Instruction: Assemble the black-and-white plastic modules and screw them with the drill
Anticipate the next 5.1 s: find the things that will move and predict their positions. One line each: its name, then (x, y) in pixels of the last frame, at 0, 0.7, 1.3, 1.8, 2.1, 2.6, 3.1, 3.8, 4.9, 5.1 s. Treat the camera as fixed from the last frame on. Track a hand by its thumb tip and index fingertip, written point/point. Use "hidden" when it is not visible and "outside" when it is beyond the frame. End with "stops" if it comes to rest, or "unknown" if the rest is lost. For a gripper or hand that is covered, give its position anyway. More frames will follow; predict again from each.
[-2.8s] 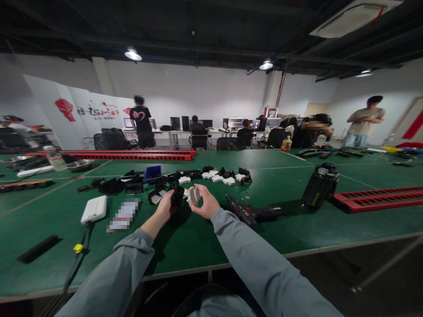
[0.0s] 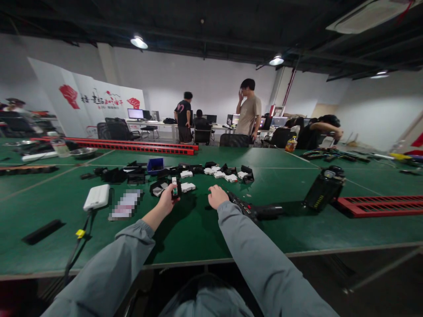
black plastic bracket: (178, 189) (182, 195) (187, 195) (188, 196) (188, 195) (189, 196) (189, 195) (181, 188) (184, 192) (185, 193)
white plastic module: (174, 187) (186, 190) (193, 192) (194, 194) (195, 193) (196, 193) (195, 193) (177, 186) (189, 190) (189, 192)
left hand: (177, 186)/(177, 187) (187, 192)/(186, 190) (196, 202)/(193, 190) (197, 203)/(195, 191) (197, 202)/(196, 192) (196, 202)/(196, 192) (196, 203)/(196, 192) (179, 186)/(181, 185) (191, 192)/(190, 189) (192, 193)/(191, 189)
right hand: (211, 194)/(207, 191) (204, 200)/(204, 198) (197, 198)/(197, 192) (197, 199)/(195, 195) (198, 198)/(194, 196) (198, 199)/(194, 195) (198, 199)/(194, 196) (207, 193)/(203, 190) (197, 192)/(195, 191) (194, 194)/(193, 193)

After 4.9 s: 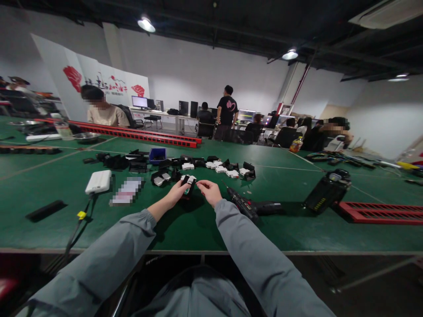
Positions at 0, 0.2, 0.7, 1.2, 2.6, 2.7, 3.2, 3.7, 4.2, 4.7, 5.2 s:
left hand: (191, 185)/(191, 182) (192, 186)/(192, 182) (193, 186)/(192, 181) (194, 188)/(193, 182) (188, 182)/(181, 176) (188, 182)/(181, 176) (190, 184)/(184, 177) (195, 190)/(193, 181) (195, 191)/(193, 182) (196, 192)/(194, 182) (193, 186)/(192, 182)
right hand: (197, 185)/(196, 184) (194, 186)/(193, 186) (193, 188)/(195, 186) (194, 188)/(195, 190) (197, 190)/(195, 187) (196, 192)/(194, 189) (194, 186)/(192, 185) (193, 186)/(192, 185) (193, 187)/(192, 186) (194, 189)/(196, 178) (212, 187)/(208, 182)

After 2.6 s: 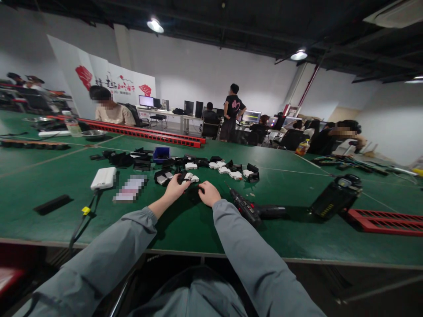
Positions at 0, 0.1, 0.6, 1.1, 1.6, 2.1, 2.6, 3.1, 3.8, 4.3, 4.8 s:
black cordless drill: (253, 210) (253, 210) (253, 210) (253, 210) (253, 210) (253, 210) (253, 210) (249, 210) (236, 180) (233, 199) (230, 201)
black plastic bracket: (182, 179) (182, 178) (184, 181) (190, 184) (191, 184) (192, 185) (188, 183) (187, 183) (186, 181) (178, 178) (178, 178)
white plastic module: (188, 177) (189, 177) (191, 179) (196, 181) (197, 183) (198, 185) (194, 181) (193, 181) (191, 179) (185, 175) (184, 175)
left hand: (190, 181)/(184, 175) (190, 181)/(184, 175) (192, 183)/(186, 177) (197, 189)/(195, 180) (197, 190)/(196, 181) (198, 192)/(197, 182) (195, 185)/(194, 181) (194, 185)/(193, 181) (192, 182)/(190, 178) (187, 179)/(181, 175) (188, 180)/(180, 175)
right hand: (200, 190)/(197, 187) (198, 191)/(196, 189) (196, 185)/(195, 185) (196, 186)/(194, 184) (196, 187)/(194, 186) (196, 188)/(198, 177) (215, 188)/(211, 182) (263, 218)/(248, 203) (241, 184)/(233, 177) (229, 200)/(220, 197) (228, 202)/(219, 200)

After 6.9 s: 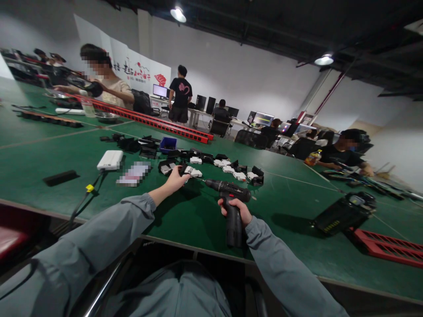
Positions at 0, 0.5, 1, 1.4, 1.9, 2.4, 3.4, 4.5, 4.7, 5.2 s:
black cordless drill: (233, 202) (233, 202) (232, 202) (232, 202) (233, 202) (233, 202) (233, 200) (246, 189) (235, 194) (243, 202)
black plastic bracket: (181, 170) (183, 169) (185, 170) (185, 170) (185, 171) (186, 171) (185, 169) (187, 171) (186, 170) (193, 179)
white plastic module: (188, 170) (189, 169) (191, 171) (191, 171) (191, 172) (192, 173) (191, 171) (191, 172) (191, 172) (198, 180)
left hand: (191, 174)/(184, 167) (191, 175)/(185, 166) (192, 176)/(186, 166) (192, 177)/(186, 166) (191, 178)/(186, 166) (191, 179)/(185, 166) (191, 176)/(186, 165) (192, 178)/(187, 165) (192, 177)/(188, 164) (197, 187)/(196, 170)
right hand: (230, 201)/(220, 203) (231, 202)/(220, 201) (230, 202)/(220, 202) (230, 201)/(219, 201) (230, 201)/(219, 202) (229, 201)/(222, 204) (230, 201)/(218, 202) (242, 196)/(244, 183) (241, 200)/(239, 187) (247, 210)/(246, 194)

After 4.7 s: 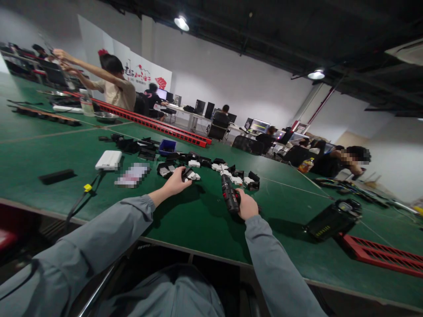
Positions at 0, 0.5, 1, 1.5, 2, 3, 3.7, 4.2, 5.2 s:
black cordless drill: (232, 198) (239, 207) (238, 206) (247, 211) stops
black plastic bracket: (185, 173) (191, 181) (196, 185) (204, 188) (207, 184) (212, 176) stops
white plastic module: (190, 175) (196, 183) (200, 186) (207, 192) (211, 188) (219, 180) stops
left hand: (191, 180)/(187, 168) (195, 190)/(195, 174) (199, 195)/(201, 176) (205, 190)/(208, 182) (210, 183)/(213, 179) (179, 175)/(181, 169) (185, 181)/(192, 178) (189, 185)/(196, 179) (185, 177)/(188, 173)
right hand: (238, 204)/(237, 191) (244, 215)/(243, 198) (244, 207)/(240, 195) (207, 195)/(202, 187) (208, 194)/(205, 190) (192, 189)/(192, 184) (193, 191)/(196, 182) (196, 190)/(202, 180) (193, 187)/(202, 177)

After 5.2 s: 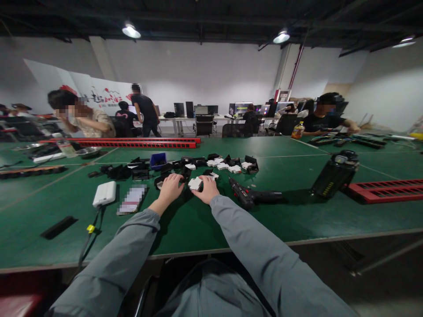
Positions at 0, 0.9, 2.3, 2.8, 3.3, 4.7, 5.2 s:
white plastic module: (195, 183) (195, 179) (176, 178) (176, 179) (185, 181) (191, 184) (191, 184)
left hand: (183, 183)/(184, 179) (185, 185)/(186, 180) (177, 177)/(182, 177) (181, 177)/(180, 180) (189, 183)/(188, 182) (195, 192)/(192, 181) (194, 195)/(192, 181)
right hand: (194, 191)/(199, 178) (195, 188)/(198, 174) (191, 194)/(191, 176) (199, 195)/(200, 193) (201, 181)/(199, 183) (191, 187)/(196, 187) (192, 187)/(196, 188)

